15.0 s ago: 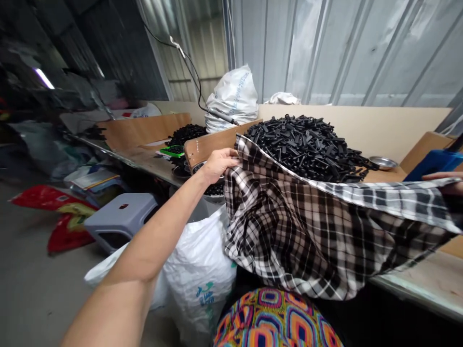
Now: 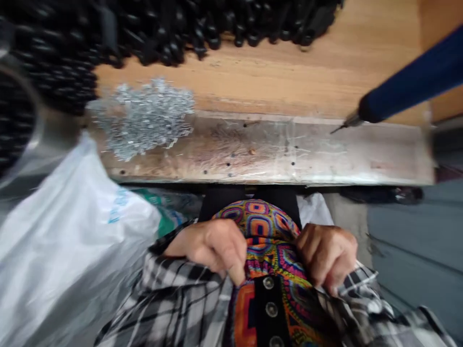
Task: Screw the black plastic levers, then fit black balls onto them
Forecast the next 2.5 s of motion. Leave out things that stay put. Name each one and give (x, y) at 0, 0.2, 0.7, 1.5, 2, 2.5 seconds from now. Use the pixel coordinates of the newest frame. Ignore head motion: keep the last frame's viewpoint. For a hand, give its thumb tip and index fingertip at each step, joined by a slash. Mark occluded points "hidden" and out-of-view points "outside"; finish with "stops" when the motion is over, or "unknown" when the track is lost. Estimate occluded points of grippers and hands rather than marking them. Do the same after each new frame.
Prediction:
black and white plaid shirt: (184, 308) (198, 290) (202, 277) (187, 312) (190, 315) (128, 334)
left hand: (228, 280)/(247, 293) (221, 273)/(248, 284) (230, 269)/(239, 281) (247, 256)/(250, 250) (238, 262)/(239, 261) (191, 202)/(196, 198)
right hand: (344, 310)/(321, 293) (325, 293)/(314, 291) (349, 235)/(339, 235) (268, 242)/(260, 242) (286, 267)/(281, 276) (277, 246)/(267, 252)

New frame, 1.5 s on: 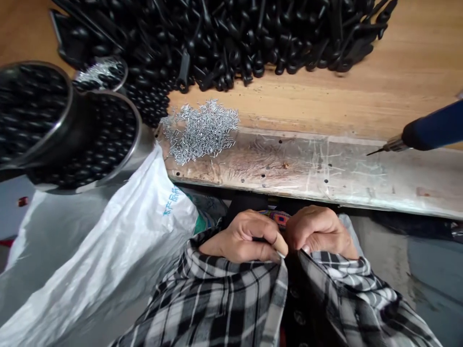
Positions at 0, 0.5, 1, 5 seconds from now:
black and white plaid shirt: (231, 304) (230, 308) (197, 308) (419, 296)
left hand: (282, 264)/(285, 259) (273, 269)/(274, 268) (240, 208)/(243, 205) unknown
right hand: (303, 254)/(295, 253) (317, 284)/(310, 292) (315, 260)/(302, 264) (352, 243)/(321, 236)

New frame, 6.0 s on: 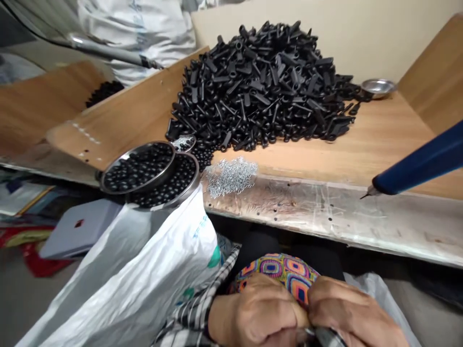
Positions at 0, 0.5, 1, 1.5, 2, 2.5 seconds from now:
black and white plaid shirt: (195, 323) outside outside outside outside outside
left hand: (307, 342)/(307, 335) outside/(309, 345) outside outside outside outside
right hand: (334, 329)/(313, 327) (326, 344)/outside outside/(304, 321) outside/(312, 339) outside outside

